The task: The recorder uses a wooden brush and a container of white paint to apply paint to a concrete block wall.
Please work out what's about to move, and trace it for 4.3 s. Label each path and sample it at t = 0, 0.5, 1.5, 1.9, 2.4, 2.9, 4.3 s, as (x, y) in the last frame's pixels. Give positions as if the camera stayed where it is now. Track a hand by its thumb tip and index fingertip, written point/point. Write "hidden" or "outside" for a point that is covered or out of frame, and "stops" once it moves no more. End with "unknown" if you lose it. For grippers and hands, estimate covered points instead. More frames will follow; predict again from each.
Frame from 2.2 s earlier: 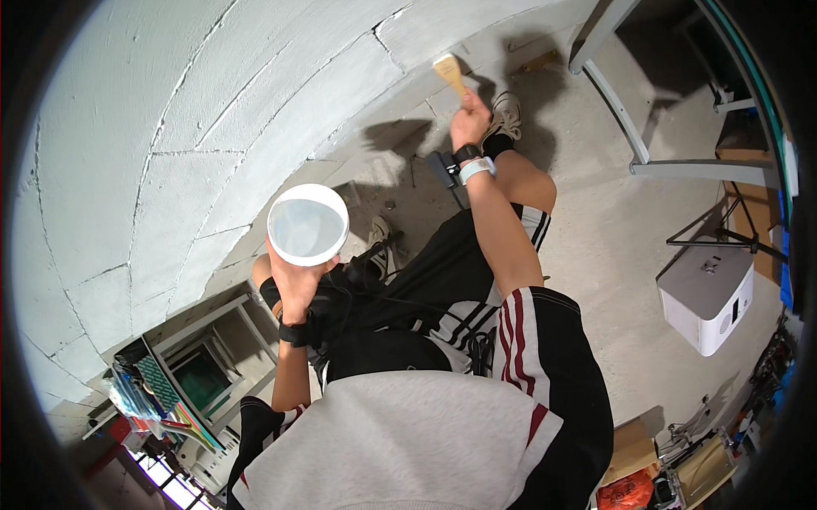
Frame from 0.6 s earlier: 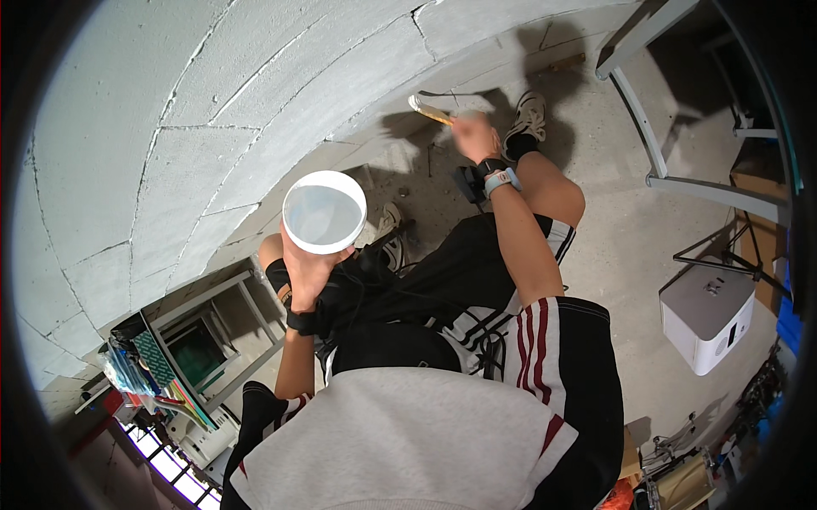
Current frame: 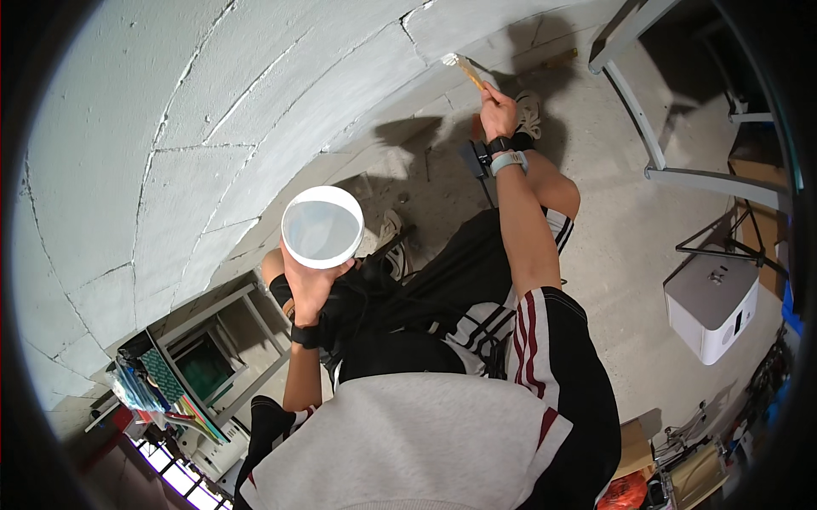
white plastic paint tub: (322, 227) (324, 226) (323, 226) (342, 213) (347, 215) (344, 218) (342, 221)
wooden-handled paintbrush: (470, 74) (527, 49) (454, 76) (523, 66) (509, 65) (512, 65) (493, 57)
left hand: (354, 260)/(302, 224) (355, 259)/(307, 222) (351, 259)/(305, 222) (371, 249)/(327, 208) (369, 250)/(322, 208) stops
right hand: (483, 91)/(482, 82) (529, 66)/(528, 62) (466, 87)/(455, 90) (526, 85)/(523, 74) (514, 84)/(516, 68) (527, 87)/(524, 71) (472, 78)/(495, 61)

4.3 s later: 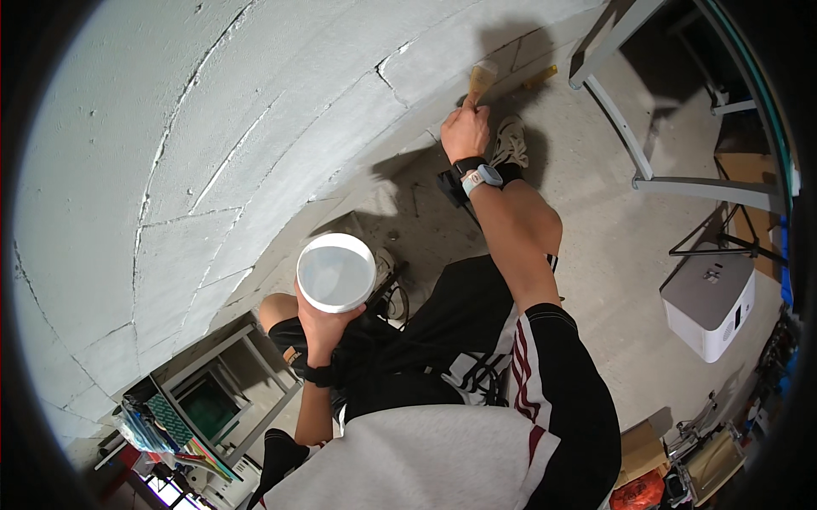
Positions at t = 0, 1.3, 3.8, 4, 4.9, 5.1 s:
white plastic paint tub: (336, 273) (336, 278) (309, 296) (303, 307) (291, 350) (295, 355)
wooden-handled paintbrush: (476, 89) (476, 100) (360, 206) (355, 209) (290, 394) (286, 378)
left hand: (362, 305)/(310, 266) (362, 309)/(310, 271) (339, 322)/(287, 293) (336, 331)/(280, 304) (318, 357)/(253, 346) (318, 358)/(253, 352)
right hand: (456, 113)/(478, 92) (477, 117)/(476, 101) (384, 204)/(377, 206) (370, 223)/(366, 215) (292, 402)/(292, 388) (285, 383)/(286, 371)

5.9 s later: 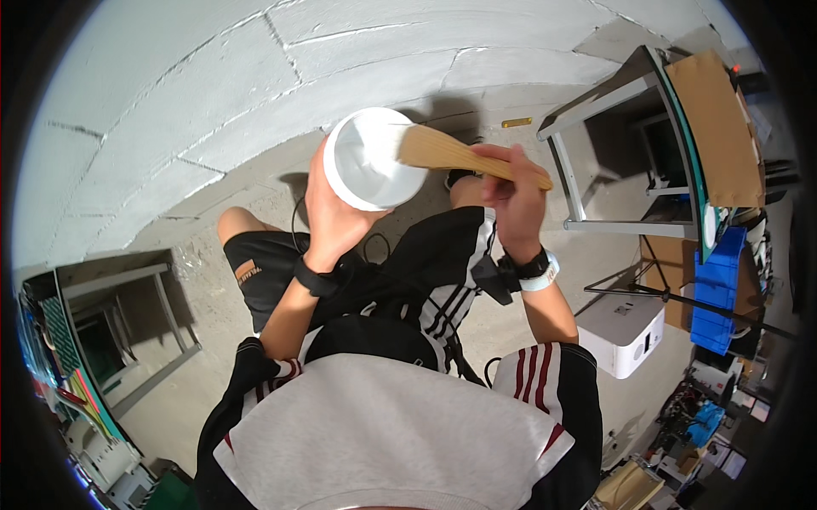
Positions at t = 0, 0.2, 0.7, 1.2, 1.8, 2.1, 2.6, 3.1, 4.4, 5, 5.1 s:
white plastic paint tub: (375, 159) (424, 127) (450, 117) (416, 130) (416, 136) (418, 138) (421, 142) (421, 144) (412, 144) stops
wooden-handled paintbrush: (462, 157) (507, 144) (536, 118) (509, 119) (518, 117) (533, 112) (534, 109) (527, 110) (540, 111) (528, 117) (509, 115)
left hand: (394, 203)/(346, 135) (432, 173)/(400, 100) (452, 156)/(434, 93) (423, 169)/(398, 112) (423, 176)/(397, 119) unknown
right hand: (516, 147)/(473, 152) (561, 154)/(529, 144) (561, 145)/(550, 128) (516, 136)/(513, 123) (533, 132)/(522, 122) (542, 122)/(535, 112) (543, 119)/(533, 109) (537, 121)/(528, 111) (549, 118)/(541, 109) (536, 116)/(526, 111) (526, 117)/(514, 114)

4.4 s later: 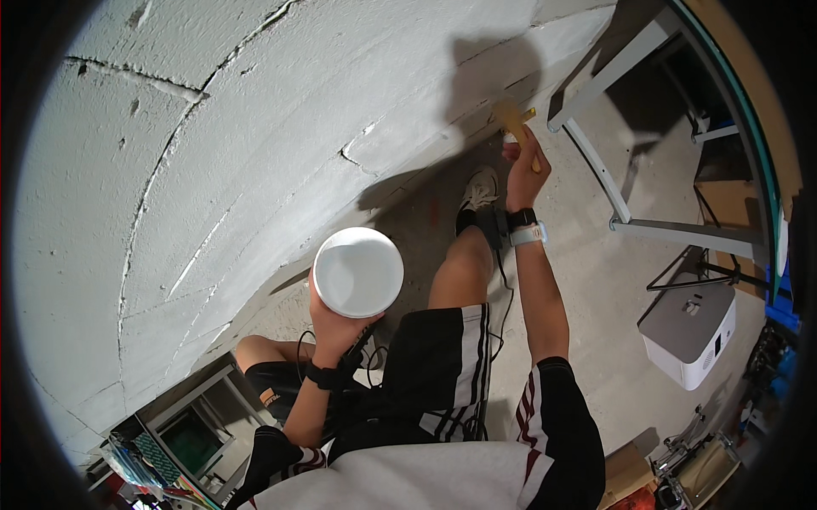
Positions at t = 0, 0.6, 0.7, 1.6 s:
wooden-handled paintbrush: (518, 131) (507, 142) (480, 152) (483, 146)
right hand: (533, 138)/(520, 126) (517, 138)/(502, 133) (503, 146)/(487, 146) (494, 146)/(477, 143)

